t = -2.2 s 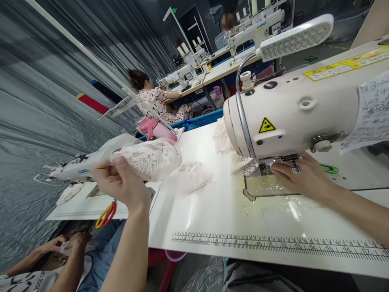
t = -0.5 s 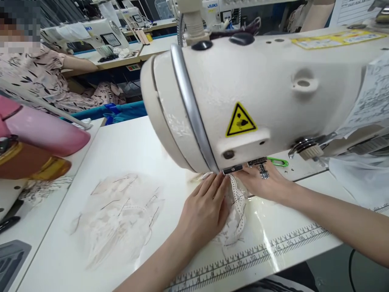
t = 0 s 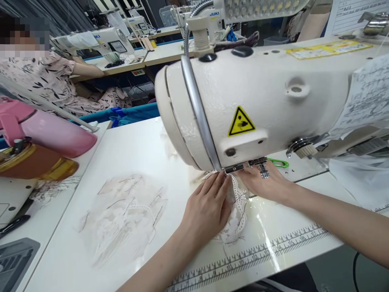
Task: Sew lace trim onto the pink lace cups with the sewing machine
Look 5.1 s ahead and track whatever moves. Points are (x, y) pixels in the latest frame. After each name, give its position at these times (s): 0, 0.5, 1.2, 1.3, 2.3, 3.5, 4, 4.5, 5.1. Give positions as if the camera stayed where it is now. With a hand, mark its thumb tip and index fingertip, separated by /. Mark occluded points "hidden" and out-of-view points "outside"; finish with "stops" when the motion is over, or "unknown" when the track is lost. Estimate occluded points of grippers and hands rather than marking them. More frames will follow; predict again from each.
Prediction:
pink lace cup: (232, 208) (231, 205) (223, 188) (223, 187) (216, 185) (209, 181) (207, 180) (206, 178) (208, 176)
left hand: (226, 199)/(232, 177) (228, 196)/(234, 181) (225, 217)/(222, 206) (232, 220)/(229, 203) (226, 207)/(233, 195) (211, 201)/(222, 188) (220, 196)/(226, 179) (224, 196)/(230, 179) (224, 194)/(230, 184)
right hand: (251, 171)/(234, 170) (248, 171)/(234, 170) (247, 192)/(242, 195) (246, 192)/(243, 196) (241, 195)/(237, 195) (233, 188)/(229, 195) (237, 183)/(231, 189) (243, 175)/(238, 181) (241, 176)/(233, 178)

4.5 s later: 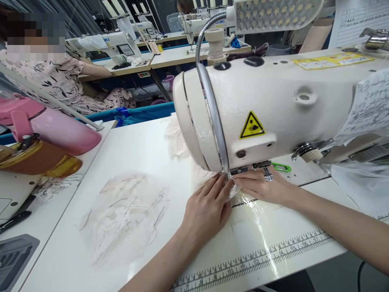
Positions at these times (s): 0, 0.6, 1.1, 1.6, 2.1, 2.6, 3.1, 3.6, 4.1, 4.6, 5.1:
pink lace cup: (210, 180) (211, 177) (209, 176) (207, 173) (205, 172) (205, 171) (207, 172) (204, 167) stops
left hand: (227, 198)/(233, 182) (227, 197)/(233, 186) (216, 194)/(226, 186) (216, 197)/(227, 179) (224, 196)/(229, 178) (225, 196)/(229, 177) (227, 197)/(234, 184) (219, 194)/(228, 181) (218, 193)/(226, 180) (223, 192)/(225, 177) (228, 192)/(228, 177)
right hand: (246, 178)/(241, 184) (244, 179)/(236, 180) (235, 187)/(229, 188) (235, 191)/(231, 196) (239, 185)/(233, 190) (245, 177)/(237, 180) (250, 175)/(237, 179) (238, 187)/(229, 189) (238, 185)/(228, 188) (243, 179)/(232, 182) (251, 175)/(235, 175)

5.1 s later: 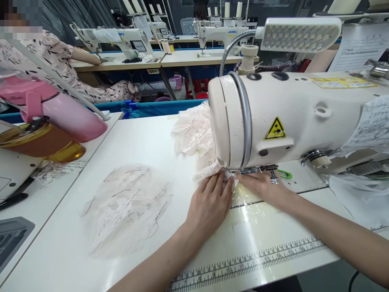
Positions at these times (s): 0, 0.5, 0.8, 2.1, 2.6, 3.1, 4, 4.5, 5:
pink lace cup: (208, 165) (209, 164) (208, 165) (208, 161) (216, 160) (216, 164) hidden hidden hidden
pink lace cup: (128, 208) (128, 208) (128, 208) (128, 208) (128, 208) (219, 224) (230, 210) (229, 206) (228, 204)
left hand: (232, 191)/(232, 178) (232, 191)/(233, 177) (233, 194)/(235, 179) (230, 181)/(228, 173) (206, 162)/(207, 156) outside/(239, 255) (237, 200)/(237, 179) (236, 197)/(236, 178) (236, 195)/(236, 176)
right hand: (254, 177)/(239, 176) (248, 173)/(238, 178) (244, 184)/(239, 178) (249, 180)/(244, 173) (254, 180)/(255, 184) unknown

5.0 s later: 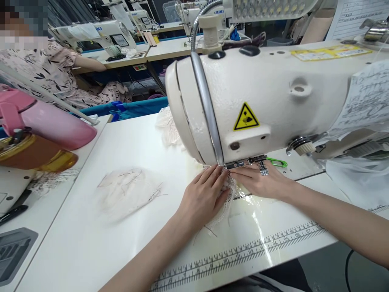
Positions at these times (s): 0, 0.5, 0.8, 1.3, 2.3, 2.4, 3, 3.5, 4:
pink lace cup: (222, 199) (215, 188) (218, 180) (218, 179) (220, 179) (218, 177) (215, 178) (214, 174) (213, 172)
left hand: (229, 189)/(229, 170) (206, 221)/(214, 209) (211, 193)/(220, 187) (213, 194)/(229, 177) (218, 192)/(231, 176) (217, 194)/(231, 179) (207, 192)/(224, 176) (218, 195)/(223, 175) (224, 198)/(225, 175)
right hand: (244, 176)/(232, 175) (244, 179)/(232, 180) (239, 181)/(233, 185) (241, 177)/(234, 184) (241, 175)/(235, 177) (241, 176)/(234, 178) (233, 182)/(225, 185) (236, 181)/(230, 183) (238, 177)/(232, 175)

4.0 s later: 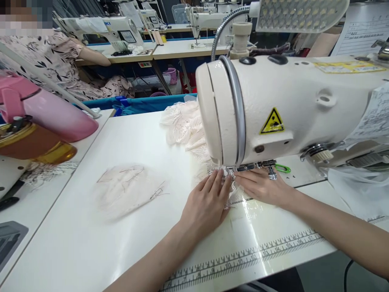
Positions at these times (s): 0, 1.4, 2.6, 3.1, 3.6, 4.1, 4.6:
pink lace cup: (218, 174) (211, 170) (214, 175) (213, 174) (213, 173) (217, 171) (208, 168)
left hand: (228, 200)/(229, 178) (220, 196)/(229, 185) (220, 199)/(229, 178) (225, 199)/(230, 177) (229, 196)/(232, 176) (230, 197)/(235, 180) (224, 191)/(227, 185)
right hand: (243, 180)/(236, 178) (239, 184)/(231, 186) (232, 200)/(231, 202) (236, 194)/(233, 200) (244, 183)/(239, 192) (244, 177)/(242, 179) (239, 186)/(231, 190)

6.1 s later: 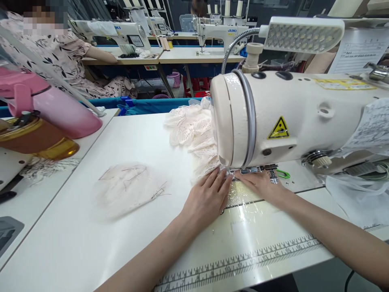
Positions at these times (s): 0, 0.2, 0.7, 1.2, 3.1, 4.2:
pink lace cup: (129, 189) (129, 189) (129, 189) (129, 189) (130, 191) outside
left hand: (228, 192)/(231, 176) (227, 190)/(230, 179) (228, 189)/(230, 176) (227, 189)/(228, 174) (143, 204)/(143, 198) unknown
right hand: (247, 174)/(237, 178) (246, 176)/(238, 177) (238, 186)/(234, 178) (236, 189)/(232, 175) (253, 175)/(246, 175) (253, 174)/(254, 182)

